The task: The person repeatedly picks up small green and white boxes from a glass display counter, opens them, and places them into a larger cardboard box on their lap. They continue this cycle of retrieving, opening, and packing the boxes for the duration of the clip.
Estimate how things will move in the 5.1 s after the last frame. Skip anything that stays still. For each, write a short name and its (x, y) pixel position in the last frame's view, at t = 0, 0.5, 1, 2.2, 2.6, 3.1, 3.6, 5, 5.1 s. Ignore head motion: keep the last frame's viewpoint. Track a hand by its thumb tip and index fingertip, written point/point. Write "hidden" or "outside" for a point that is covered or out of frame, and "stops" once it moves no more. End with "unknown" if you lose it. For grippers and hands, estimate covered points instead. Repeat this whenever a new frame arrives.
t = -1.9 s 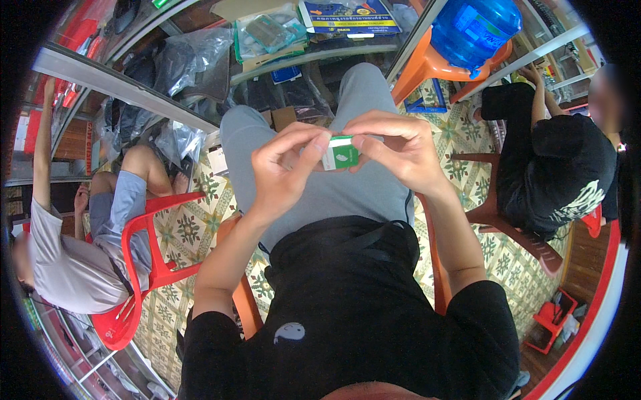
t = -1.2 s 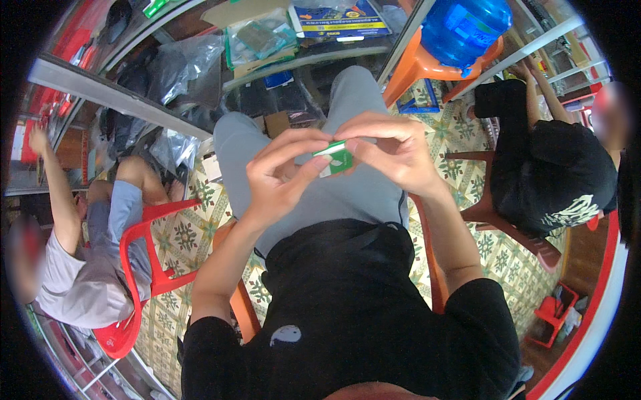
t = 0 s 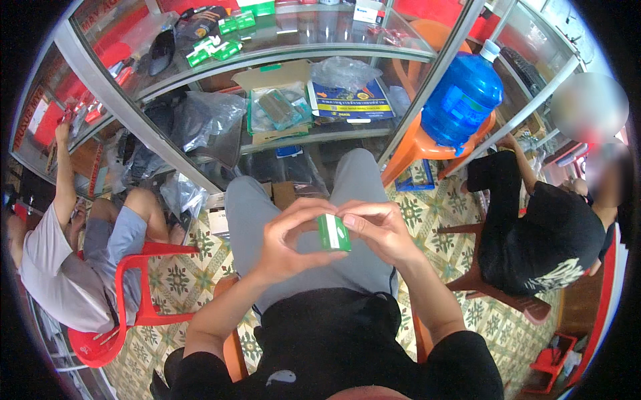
small green and white box: (334, 233) (238, 57) (219, 7) hidden hidden hidden hidden (236, 19) (236, 19)
small green and white box: (207, 45) (207, 45) (207, 45) hidden hidden hidden (174, 41) (312, 221) (317, 220)
left hand: (336, 252)/(333, 210) (254, 83)/(239, 52) (224, 20)/(214, 7) (196, 49)/(200, 37) (181, 51)/(182, 40) (185, 32)/(185, 25) (159, 60)/(161, 50) (304, 217)/(296, 193) (311, 220)/(301, 193)
right hand: (348, 217)/(336, 216) (348, 185)/(340, 191) (340, 199)/(340, 210) (330, 203)/(328, 206) (322, 193)/(322, 198) (321, 194)/(323, 203) (347, 161)/(345, 162) (391, 37)/(402, 37) (391, 37)/(403, 37)

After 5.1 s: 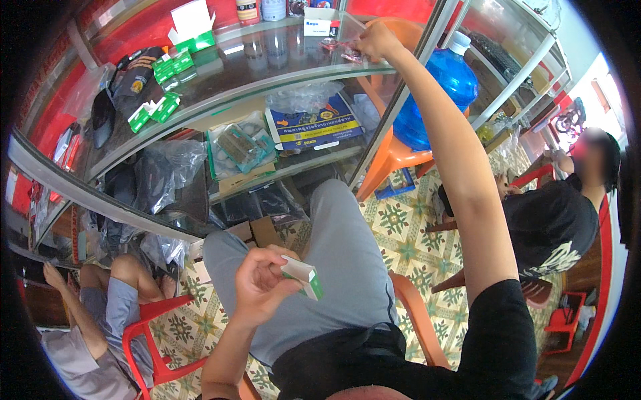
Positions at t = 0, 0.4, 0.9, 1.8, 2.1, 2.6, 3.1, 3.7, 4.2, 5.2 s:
small green and white box: (302, 277) (312, 247) (324, 239) (324, 262) (324, 264) (328, 264) (324, 261) (321, 263) (319, 264) (329, 269)
bearing in red and clear wrapper: (353, 45) (369, 28) (337, 218) (329, 243) (320, 249) (322, 251) (332, 240) (322, 254) (317, 248) (331, 253)
left hand: (297, 284)/(279, 258) (310, 260)/(296, 236) (324, 246)/(307, 224) (328, 262)/(307, 240) (326, 266)/(303, 241) (327, 266)/(300, 242) (326, 266)/(296, 243) (323, 268)/(291, 243) (320, 269)/(290, 246) (330, 274)/(301, 247)
right hand: (348, 46)/(361, 42) (360, 33)/(367, 35) (345, 226)/(343, 200) (345, 246)/(328, 237) (341, 247)/(329, 239) (342, 243)/(331, 241) (351, 226)/(346, 224) (341, 244)/(336, 240) (334, 237)/(329, 235) (357, 236)/(349, 240)

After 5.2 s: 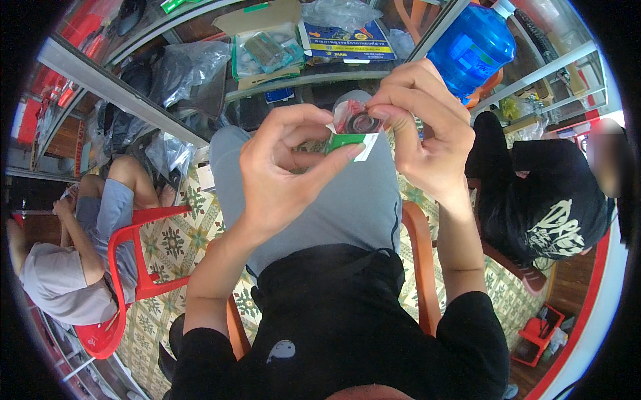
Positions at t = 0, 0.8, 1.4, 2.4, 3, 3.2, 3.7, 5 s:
small green and white box: (350, 143) (344, 131) (321, 134) (309, 133) (314, 143) (315, 142) (315, 147) (308, 150)
bearing in red and clear wrapper: (358, 119) (338, 127) hidden hidden hidden hidden hidden hidden
left hand: (349, 153)/(324, 111) (339, 149)/(314, 107) (314, 145)/(312, 120) (283, 133)/(283, 114) (292, 140)/(294, 122) (289, 138)/(286, 115) (279, 132)/(284, 119) (289, 172)/(283, 120)
right hand: (387, 108)/(380, 104) (366, 140)/(362, 123) (351, 129)/(343, 117) (334, 151)/(332, 133) (343, 143)/(331, 125) (341, 144)/(327, 128) (347, 149)/(332, 136) (330, 199)/(330, 128)

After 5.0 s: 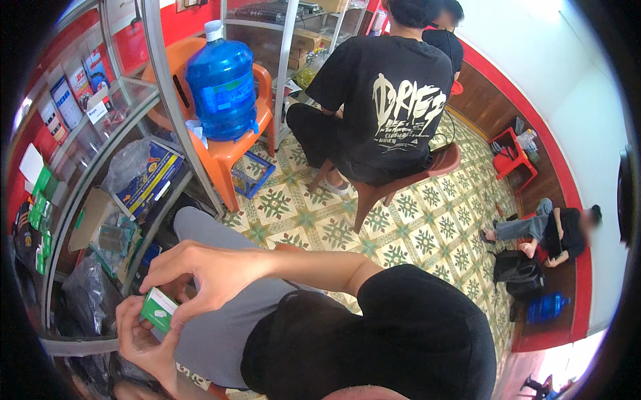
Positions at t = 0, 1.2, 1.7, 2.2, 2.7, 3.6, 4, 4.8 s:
small green and white box: (160, 309) (169, 306) (114, 299) (22, 211) (35, 205) (34, 210) (33, 211) (29, 216)
left hand: (176, 323)/(139, 301) (199, 324)/(156, 288) (134, 296)/(109, 273) unknown
right hand: (185, 330)/(149, 292) (199, 308)/(162, 283) (184, 280)/(159, 256) (202, 282)/(200, 277) (205, 276)/(204, 274) stops

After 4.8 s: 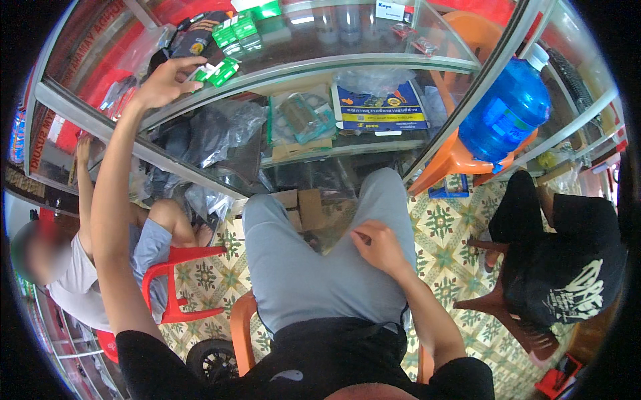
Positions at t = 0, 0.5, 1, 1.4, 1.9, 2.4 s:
small green and white box: (203, 74) (259, 149) (322, 210) (325, 216) (314, 200) (289, 180)
bearing in red and clear wrapper: (424, 46) (424, 46) (424, 46) (424, 46) (424, 46) (439, 46)
left hand: (197, 87)/(204, 60) (259, 167)/(256, 122) (331, 227)/(324, 196) (333, 230)/(324, 203) (323, 216)/(304, 190) (306, 193)/(285, 166)
right hand: (354, 235)/(356, 234) (357, 226)/(356, 218) (334, 224)/(328, 198) (346, 225)/(337, 209) (415, 85)/(416, 85) (433, 45)/(437, 45)

